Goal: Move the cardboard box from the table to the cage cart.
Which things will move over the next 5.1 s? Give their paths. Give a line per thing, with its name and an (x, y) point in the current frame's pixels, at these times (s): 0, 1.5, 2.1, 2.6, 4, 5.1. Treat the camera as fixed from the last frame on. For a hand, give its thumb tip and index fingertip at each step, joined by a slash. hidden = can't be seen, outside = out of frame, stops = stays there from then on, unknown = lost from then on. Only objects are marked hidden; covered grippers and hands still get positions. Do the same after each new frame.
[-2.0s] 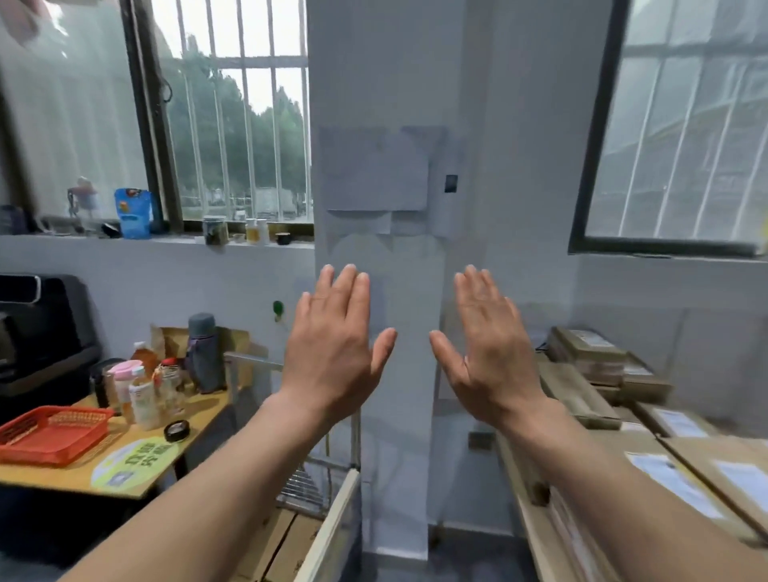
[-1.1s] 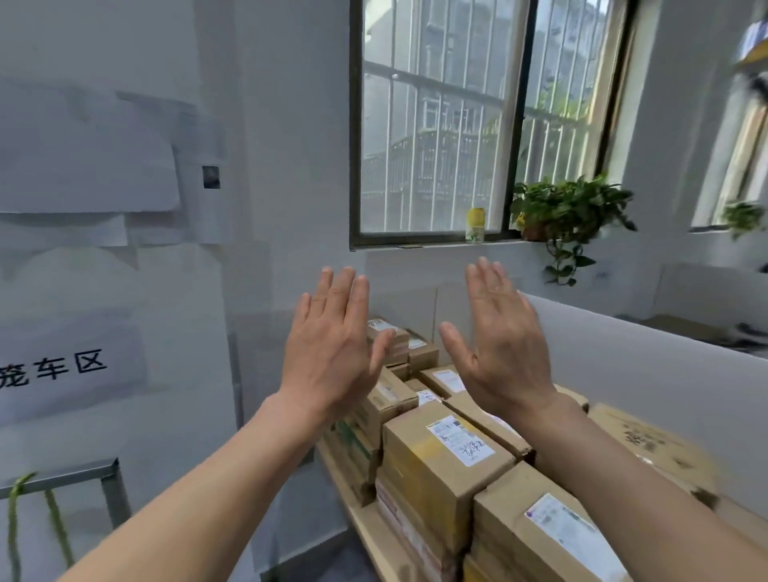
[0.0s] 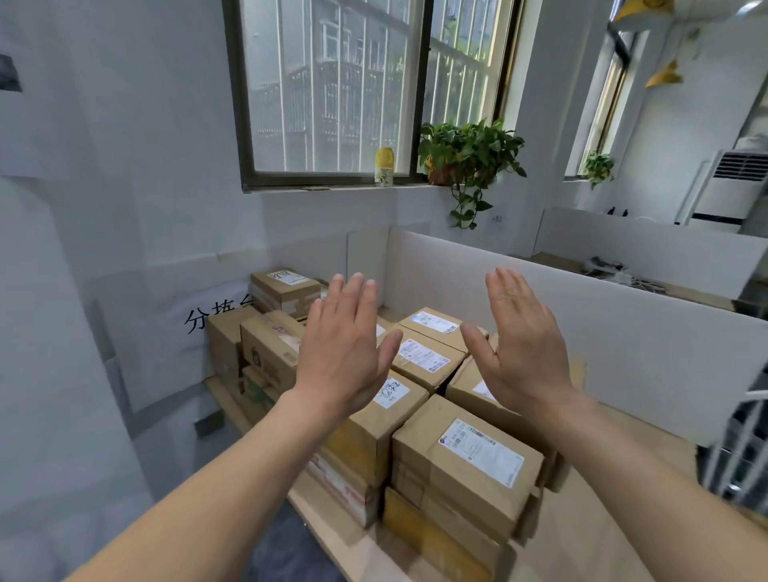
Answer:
cardboard box with purple-logo shipping label: (468, 466) (499, 502) outside hidden outside outside
left hand: (395, 325)/(365, 288) (476, 506)/(453, 465) outside unknown
right hand: (467, 320)/(491, 274) (488, 476)/(497, 412) outside/(162, 437) outside outside outside

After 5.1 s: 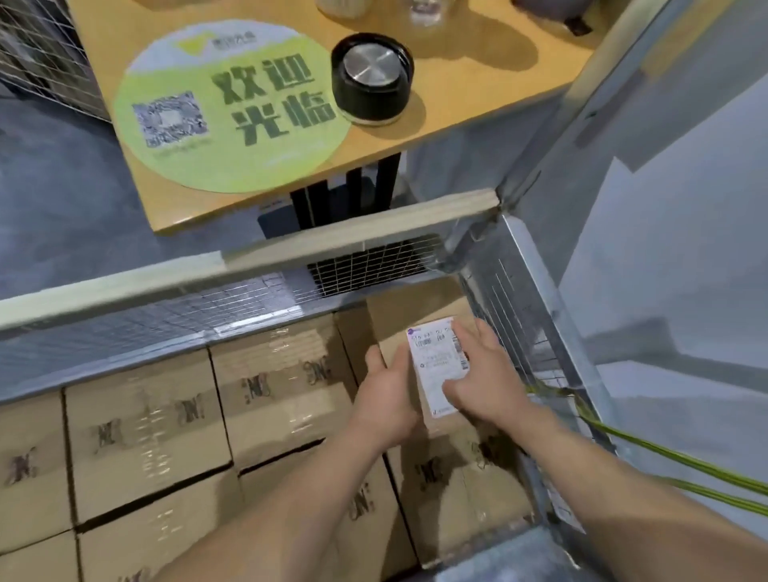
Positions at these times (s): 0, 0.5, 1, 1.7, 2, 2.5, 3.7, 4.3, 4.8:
cardboard box with purple-logo shipping label: (430, 354) (428, 341) (437, 336) stops
left hand: (420, 416)/(416, 341) (420, 382)/(413, 344) (378, 418)/(356, 311) unknown
right hand: (446, 390)/(451, 320) (454, 357)/(451, 313) (427, 382)/(462, 320) unknown

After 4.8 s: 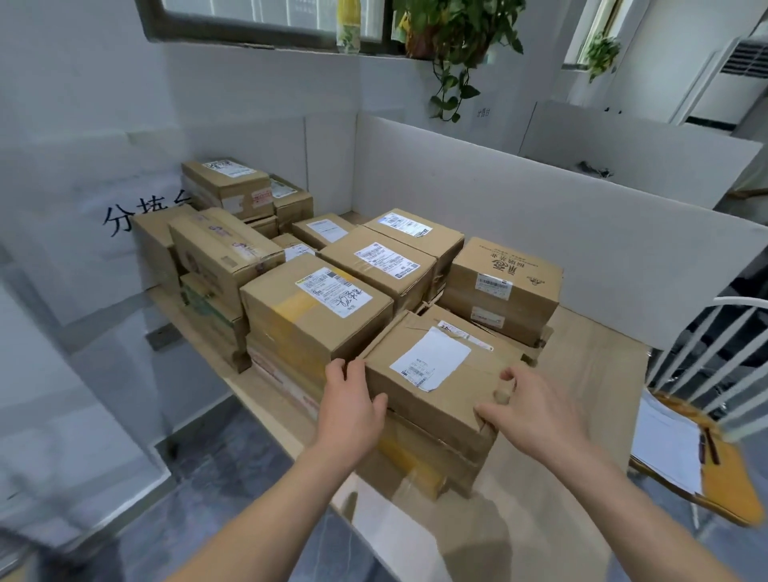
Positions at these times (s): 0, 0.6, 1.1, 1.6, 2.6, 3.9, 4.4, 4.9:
worn cardboard box with mostly blank white label: (442, 378) (446, 411) (389, 515) outside outside outside outside outside
left hand: (382, 390)/(365, 361) (423, 419)/(396, 390) (341, 523)/(315, 506) outside unknown
right hand: (482, 407)/(500, 379) (446, 402)/(446, 345) (394, 490)/(376, 424) outside/(14, 560) outside outside outside outside

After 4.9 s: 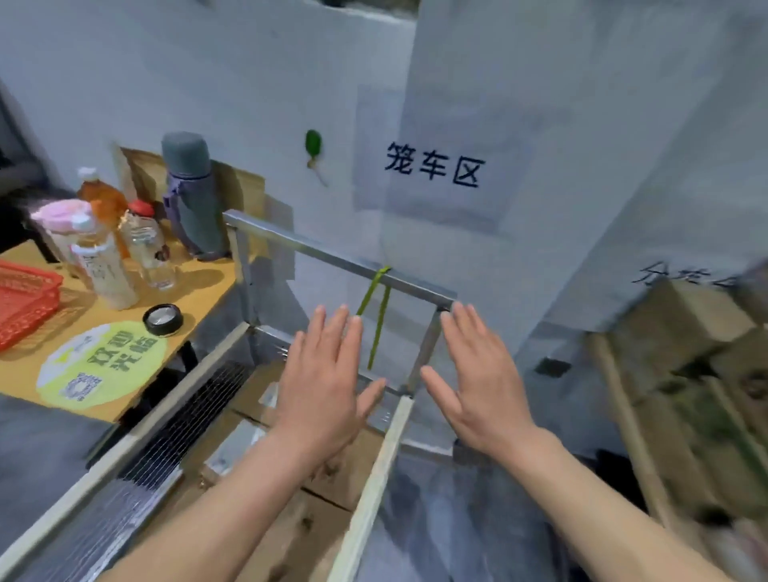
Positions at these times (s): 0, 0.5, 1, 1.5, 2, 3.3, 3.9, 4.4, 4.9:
left hand: (384, 376)/(352, 326) outside unknown
right hand: (422, 367)/(442, 317) outside unknown

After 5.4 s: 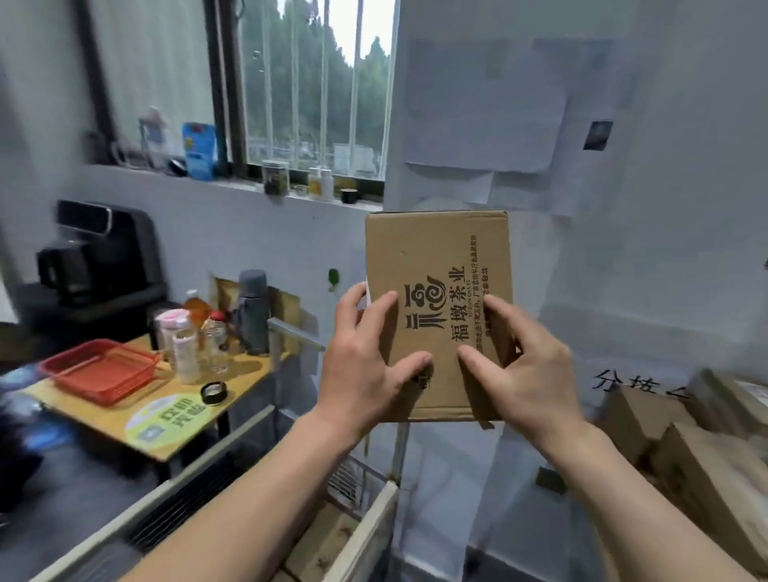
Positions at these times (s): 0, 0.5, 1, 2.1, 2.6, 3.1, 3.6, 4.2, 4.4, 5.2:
cardboard box with printed Chinese tea logo: (439, 316) (264, 354) (165, 438) outside outside (175, 579) stops
left hand: (426, 353)/(391, 293) (258, 394)/(211, 346) (161, 473)/(120, 437) outside outside (173, 581)/(142, 562) (205, 461)/(188, 441) (404, 394)/(388, 355) (526, 412)/(500, 356) outside
right hand: (459, 353)/(481, 300) (291, 381)/(300, 330) (187, 454)/(196, 408) outside/(198, 558) outside/(191, 549) (207, 560)/(203, 533) (225, 452)/(246, 424) (424, 389)/(451, 353) (558, 411)/(595, 365) unknown

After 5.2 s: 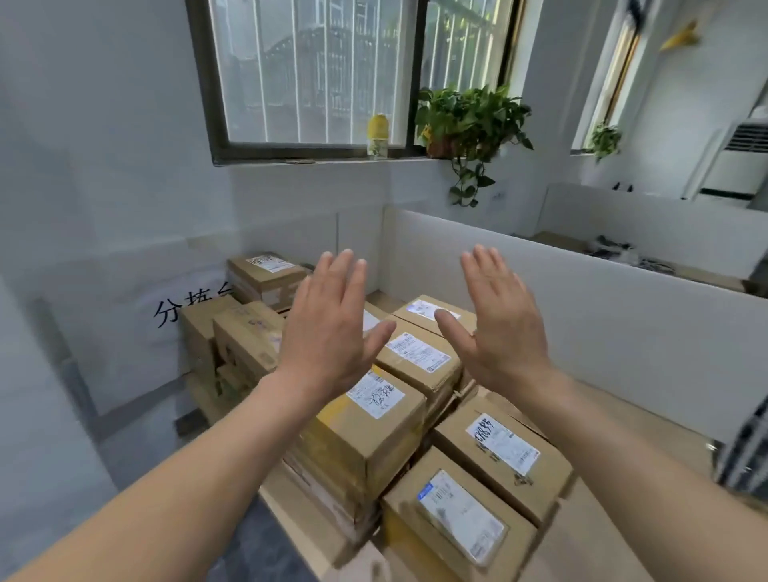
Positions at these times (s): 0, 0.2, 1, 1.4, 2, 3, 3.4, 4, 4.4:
cardboard box with blue-marked shipping label: (458, 524) (458, 524) (458, 524) (455, 531) outside outside outside outside outside
left hand: (390, 318)/(355, 262) (426, 344)/(394, 290) (467, 481)/(439, 431) (459, 539)/(432, 503) outside/(390, 566) outside unknown
right hand: (440, 307)/(466, 253) (473, 336)/(503, 283) (496, 467)/(499, 447) (476, 512)/(489, 506) outside/(455, 545) outside outside outside outside

